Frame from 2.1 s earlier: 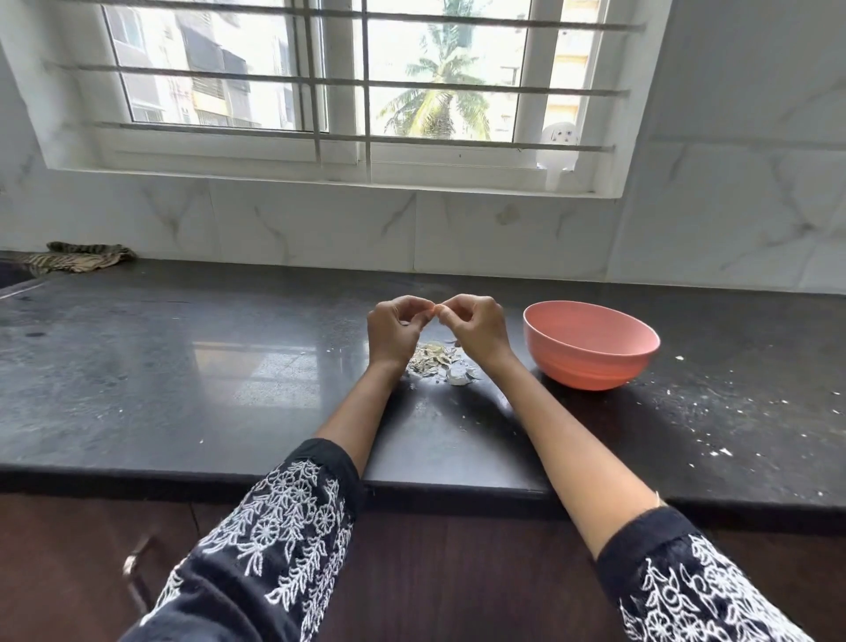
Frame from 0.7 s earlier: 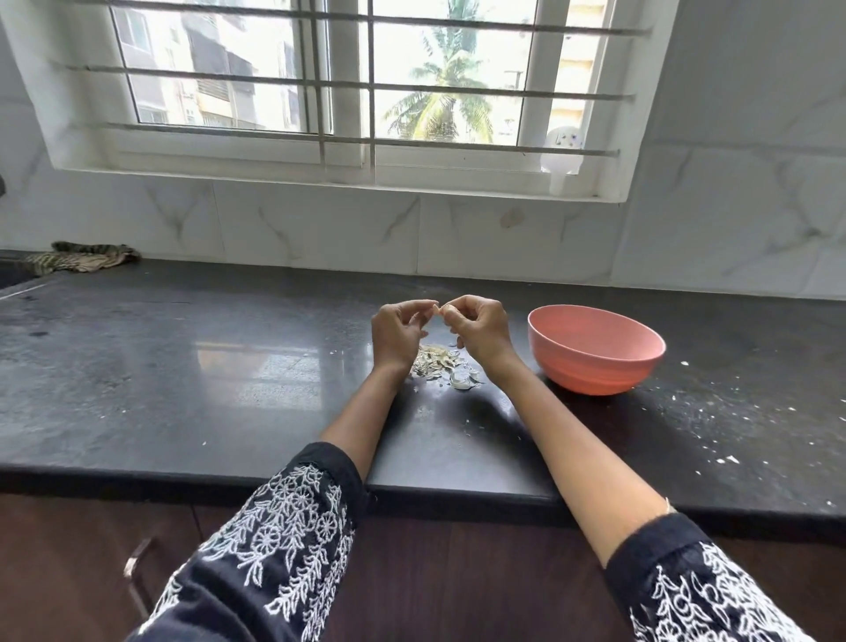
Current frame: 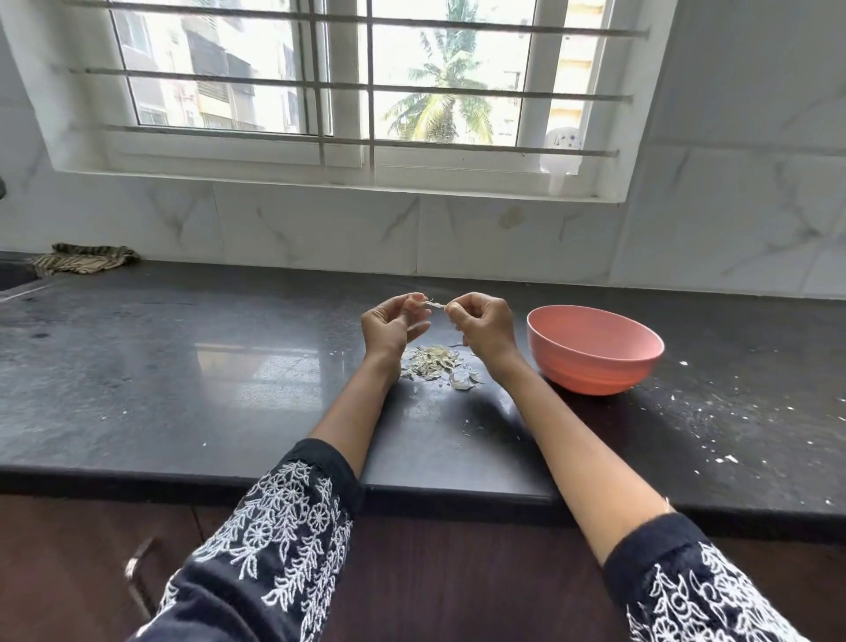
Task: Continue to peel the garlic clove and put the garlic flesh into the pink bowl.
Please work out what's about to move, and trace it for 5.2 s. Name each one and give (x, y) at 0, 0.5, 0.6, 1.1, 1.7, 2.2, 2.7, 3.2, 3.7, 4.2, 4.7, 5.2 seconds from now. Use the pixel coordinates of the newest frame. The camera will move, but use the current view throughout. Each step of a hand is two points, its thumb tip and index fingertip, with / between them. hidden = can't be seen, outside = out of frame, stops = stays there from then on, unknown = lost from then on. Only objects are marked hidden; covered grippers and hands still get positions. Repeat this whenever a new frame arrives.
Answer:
garlic clove: (430, 304) (418, 302) (418, 303) (426, 308) (436, 314) (439, 316) (446, 313) (434, 310) (423, 308) (433, 310) stops
left hand: (416, 301)/(423, 300) (409, 300)/(419, 296) (410, 299)/(417, 295) (421, 300)/(426, 300) (434, 312)/(432, 308) (437, 321)/(437, 311) (445, 311)/(442, 316) (432, 314)/(429, 305) (426, 308)/(423, 300) (434, 317)/(435, 307) stops
right hand: (450, 307)/(448, 313) (469, 289)/(449, 300) (467, 285)/(448, 310) (434, 313)/(435, 310) (440, 317)/(442, 321) (439, 321)/(445, 325) (446, 316)/(451, 320) (446, 312)/(450, 314) (458, 304)/(453, 307) (434, 315)/(438, 318) stops

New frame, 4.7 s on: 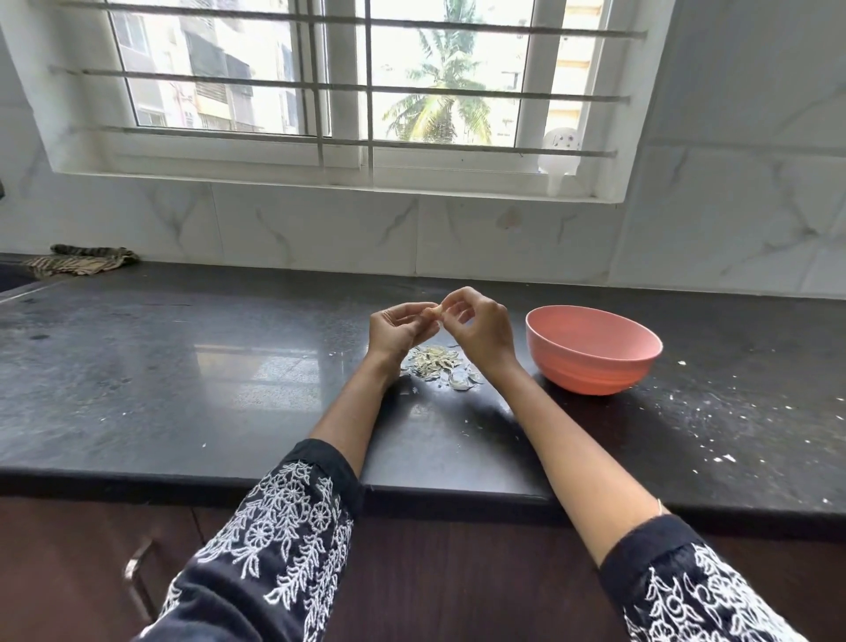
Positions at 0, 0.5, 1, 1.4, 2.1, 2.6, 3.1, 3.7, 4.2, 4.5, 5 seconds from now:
left hand: (436, 313)/(438, 310) (432, 313)/(435, 309) (437, 317)/(440, 314) (429, 306)/(437, 307) (435, 309)/(436, 310) (436, 309)/(441, 310) (419, 303)/(416, 300) (433, 315)/(435, 317) (427, 320)/(427, 325) (431, 312)/(432, 315) (430, 320)/(424, 338)

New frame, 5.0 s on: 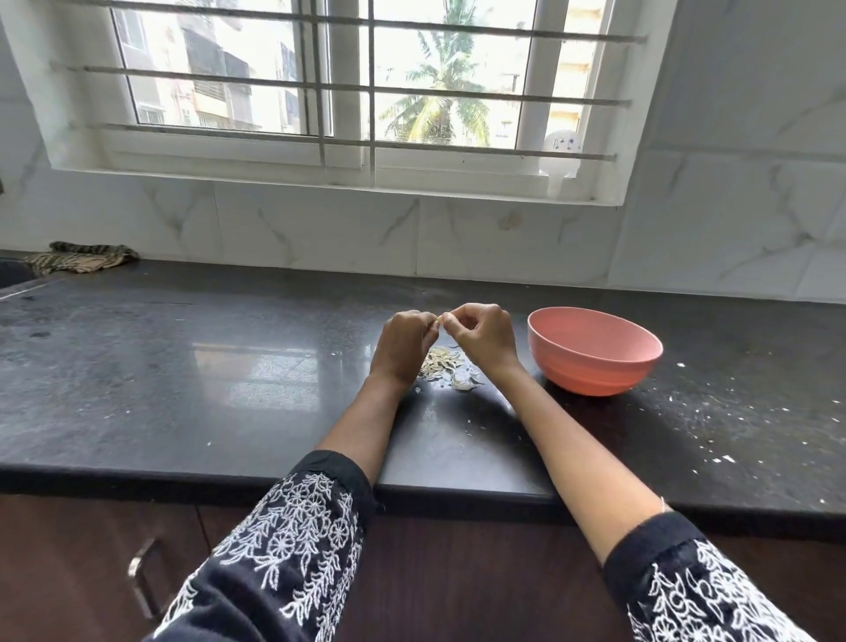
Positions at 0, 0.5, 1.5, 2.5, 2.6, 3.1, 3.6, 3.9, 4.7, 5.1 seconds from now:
left hand: (433, 321)/(426, 338) (436, 331)/(425, 335) (443, 324)/(440, 319) (437, 318)/(439, 315) (437, 317)/(439, 312) stops
right hand: (445, 317)/(444, 324) (442, 319)/(444, 326) (452, 316)/(444, 316) (440, 319)/(441, 313) (439, 320)/(443, 316) (431, 321)/(429, 311) (439, 317)/(440, 322) stops

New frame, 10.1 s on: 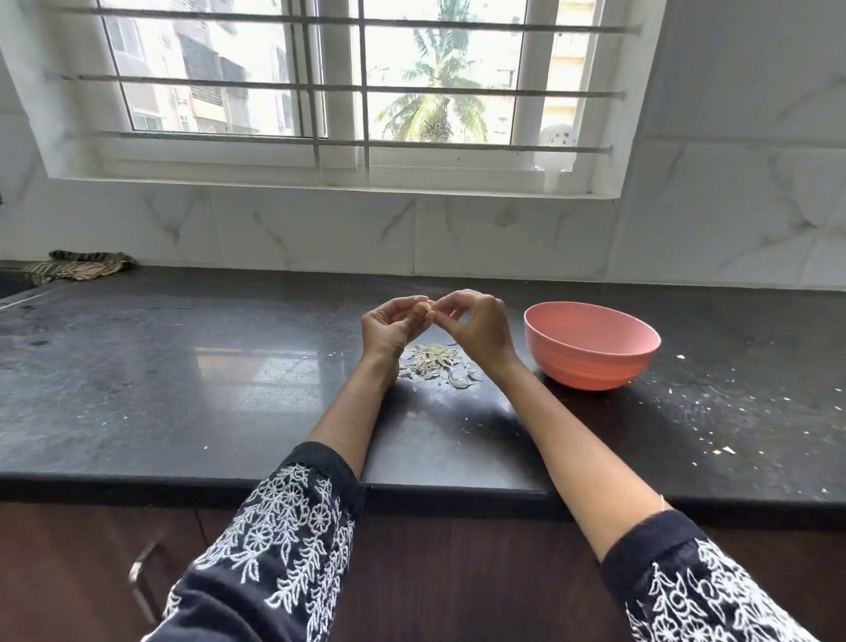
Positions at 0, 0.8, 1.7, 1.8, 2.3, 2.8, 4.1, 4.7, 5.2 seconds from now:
left hand: (427, 308)/(426, 303) (424, 307)/(424, 301) (439, 319)/(435, 309) (439, 320)/(437, 309) (436, 315)/(435, 306) (439, 313)/(442, 309) (425, 306)/(424, 304) (417, 301)/(415, 300) (419, 300)/(416, 299)
right hand: (427, 312)/(433, 311) (458, 311)/(442, 307) (433, 316)/(440, 317) (432, 317)/(440, 318) (433, 315)/(441, 319) (433, 318)/(439, 318) (448, 306)/(438, 306) (438, 312)/(446, 306) (460, 285)/(448, 323)

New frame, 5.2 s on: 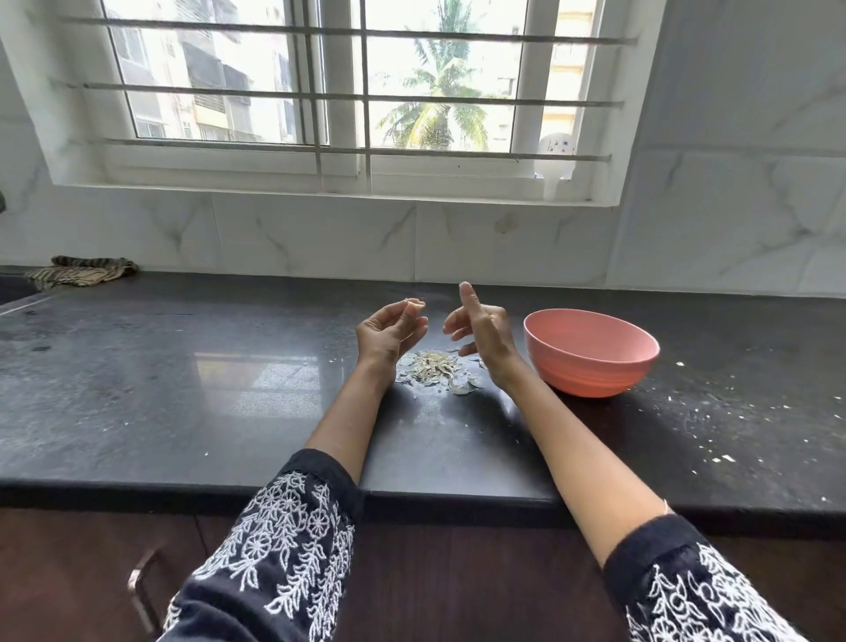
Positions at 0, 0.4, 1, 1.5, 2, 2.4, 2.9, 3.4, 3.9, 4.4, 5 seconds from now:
garlic clove: (416, 303) (428, 309) (431, 315) (430, 317) (428, 312) (425, 308) (425, 310) (424, 309) (426, 317) (434, 323) (429, 315)
left hand: (419, 306)/(416, 305) (426, 313)/(426, 307) (434, 319)/(429, 318) (431, 317)/(431, 314) (423, 307)/(427, 308) (421, 305)/(423, 305) (422, 306)/(422, 306) (419, 305)/(420, 306) (430, 317)/(433, 315) (433, 324)/(433, 317) (425, 321)/(427, 312)
right hand: (460, 291)/(448, 329) (434, 314)/(433, 310) (438, 319)/(437, 324) (461, 315)/(451, 312) (472, 326)/(447, 318) (451, 289)/(457, 332) (440, 314)/(440, 308) (464, 296)/(440, 314) (426, 318)/(432, 321) (432, 326)/(439, 330) (446, 310)/(442, 319)

